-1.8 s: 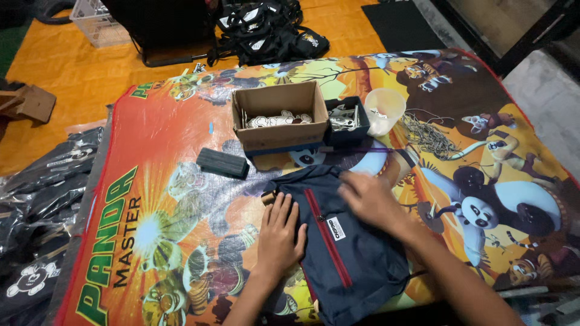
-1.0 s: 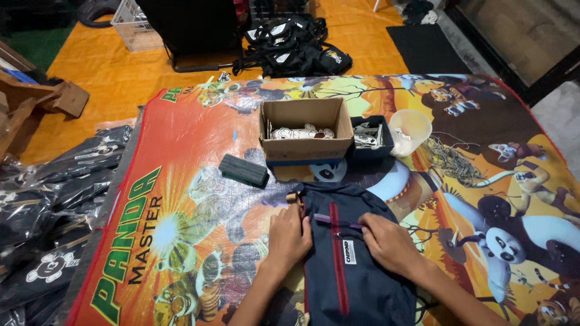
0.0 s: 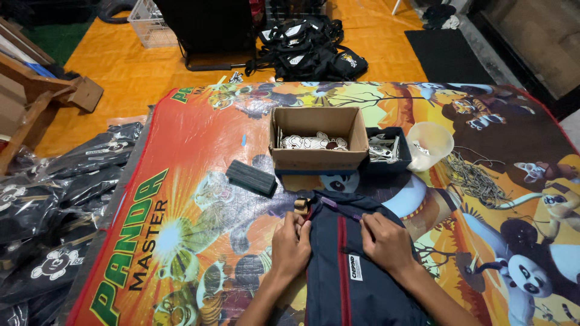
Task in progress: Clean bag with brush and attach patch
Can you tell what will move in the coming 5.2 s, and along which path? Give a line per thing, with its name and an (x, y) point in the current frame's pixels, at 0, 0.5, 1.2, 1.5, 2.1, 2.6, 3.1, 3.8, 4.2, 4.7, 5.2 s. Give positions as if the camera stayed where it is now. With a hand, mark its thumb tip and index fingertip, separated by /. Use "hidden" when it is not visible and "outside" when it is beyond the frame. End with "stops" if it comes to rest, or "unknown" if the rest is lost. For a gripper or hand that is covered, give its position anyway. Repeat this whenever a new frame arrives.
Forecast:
navy bag with red zippers: (362, 264) (363, 265) (363, 274) (362, 273) (362, 271) (361, 266) (362, 274) (363, 269) (360, 274) (360, 275) (358, 279)
purple toothbrush: (352, 215) (347, 242) (346, 248) (344, 271) (345, 260) (346, 300) (379, 320) outside outside (437, 316) (416, 267)
left hand: (307, 223)/(302, 227) (307, 223)/(302, 228) (307, 241)/(304, 239) (305, 240)/(303, 239) (304, 264)/(305, 246) (302, 259)/(302, 247) (328, 277)/(339, 255) (352, 302)/(371, 284) (354, 305)/(372, 284) (362, 312)/(389, 281) (373, 306)/(387, 282)
right hand: (362, 222)/(362, 222) (356, 241)/(363, 247) (355, 252)/(362, 260) (353, 268)/(364, 276) (361, 269)/(363, 274) (361, 293)/(364, 298) (399, 321)/(401, 318) outside outside outside/(447, 319) (425, 293)/(424, 284)

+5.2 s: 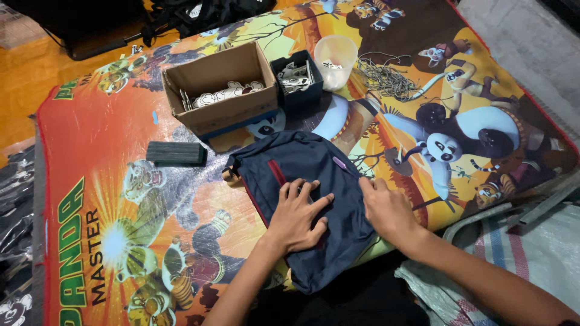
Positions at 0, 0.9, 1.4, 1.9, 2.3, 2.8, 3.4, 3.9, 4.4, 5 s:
purple toothbrush: (356, 177) (353, 170) (335, 146) (289, 148) (371, 191) (403, 208) (366, 177) (384, 201) (312, 135) (400, 226)
left hand: (323, 224)/(331, 199) (325, 232)/(338, 196) (324, 233)/(337, 197) (324, 232)/(339, 199) (326, 232)/(339, 197) (320, 169)/(333, 150) (318, 150)/(328, 151) (319, 150)/(324, 150) (318, 151)/(322, 154) (323, 152)/(327, 146)
right hand: (369, 196)/(366, 188) (367, 185)/(367, 181) (350, 147)/(348, 139) (303, 148)/(298, 142) (390, 197)/(383, 193) (424, 222)/(421, 217) (379, 187)/(377, 182) (399, 212)/(393, 203) (324, 137)/(323, 137) (415, 235)/(415, 229)

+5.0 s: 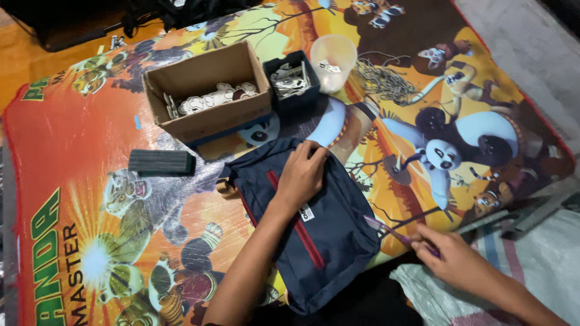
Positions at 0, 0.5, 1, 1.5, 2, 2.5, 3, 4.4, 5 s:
navy bag with red zippers: (310, 222) (306, 220) (306, 220) (307, 221) (309, 223) (308, 222) (308, 223) (306, 219) (292, 239)
purple toothbrush: (399, 236) (383, 225) (371, 206) (389, 234) (338, 159) (319, 140) (345, 156) (378, 187) (351, 245)
left hand: (321, 162)/(325, 156) (327, 162)/(332, 154) (326, 162)/(330, 158) (324, 162)/(329, 157) (321, 160)/(324, 161) (323, 165)/(324, 164) (325, 163)/(327, 157) (331, 214)/(336, 186) (253, 243)/(256, 220)
right hand: (415, 247)/(414, 240) (396, 237)/(390, 232) (382, 215)/(381, 214) (403, 250)/(409, 253) (342, 166)/(336, 157) (326, 142)/(318, 138) (361, 162)/(353, 156) (398, 197)/(399, 186) (353, 229)/(342, 221)

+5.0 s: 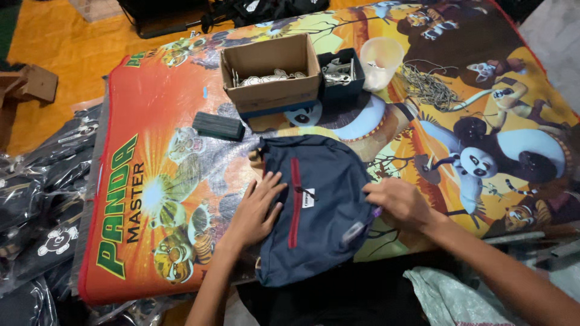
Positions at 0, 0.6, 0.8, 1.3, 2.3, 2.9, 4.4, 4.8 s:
navy bag with red zippers: (315, 206) (335, 169) (334, 190) (332, 186) (329, 183) stops
purple toothbrush: (369, 220) (390, 115) (361, 143) (312, 152) (319, 173) (323, 201) (318, 142) (317, 135)
left hand: (280, 205)/(287, 185) (301, 178)/(296, 176) (296, 187)/(288, 191) (289, 167)/(283, 175) (279, 164)/(276, 176) (284, 181)/(278, 190) (281, 151)/(275, 159) (281, 151)/(275, 160)
right hand: (372, 206)/(364, 197) (385, 127)/(394, 130) (367, 150)/(379, 150) (328, 152)/(325, 148) (332, 172)/(334, 174) (337, 200)/(338, 200) (329, 144)/(331, 147) (330, 138)/(331, 143)

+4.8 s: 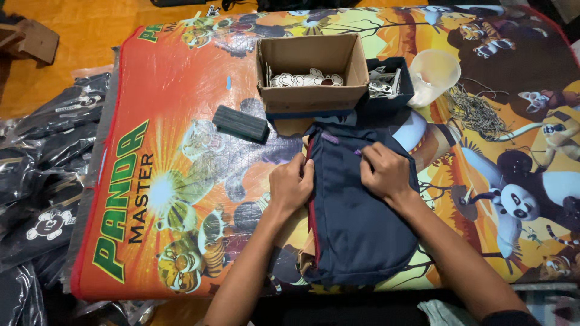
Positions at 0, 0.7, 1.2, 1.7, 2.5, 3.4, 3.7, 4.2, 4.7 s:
purple toothbrush: (352, 149) (380, 155) (369, 143) (438, 185) (440, 191) (438, 258) (407, 262) (398, 241) (407, 163)
left hand: (311, 163)/(303, 171) (360, 192)/(364, 163) (360, 193)/(363, 164) (361, 194)/(367, 163) (360, 195)/(373, 168) (362, 194)/(374, 169) (362, 194)/(374, 169) (359, 192)/(374, 169) (346, 206)/(357, 149)
right hand: (365, 155)/(366, 160) (395, 158)/(388, 148) (384, 155)/(376, 144) (446, 203)/(445, 193) (452, 212)/(449, 200) (459, 261)/(456, 259) (419, 272)/(421, 270) (409, 252)/(402, 244) (416, 178)/(409, 168)

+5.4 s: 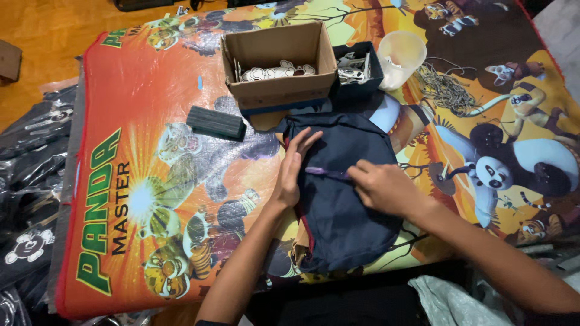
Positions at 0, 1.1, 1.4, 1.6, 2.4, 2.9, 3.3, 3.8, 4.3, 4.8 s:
navy bag with red zippers: (344, 192) (345, 195) (345, 196) (345, 197) (344, 189) (345, 194) (318, 194) (318, 190) stops
purple toothbrush: (339, 176) (384, 142) (419, 207) (419, 254) (413, 165) (410, 116) stops
left hand: (296, 154)/(308, 128) (326, 177)/(340, 149) (326, 177)/(341, 150) (326, 176)/(343, 150) (284, 161)/(288, 152) (240, 216)/(243, 206) (364, 231)/(376, 223) (370, 239)/(383, 233) (367, 234)/(374, 231) (370, 233)/(375, 233)
right hand: (357, 188)/(351, 177) (397, 154)/(395, 145) (431, 221)/(428, 214) (437, 254)/(442, 258) (292, 207)/(309, 200) (321, 189)/(323, 193) (357, 183)/(361, 185) (406, 234)/(406, 236) (383, 235)/(386, 223) (387, 237)/(386, 232)

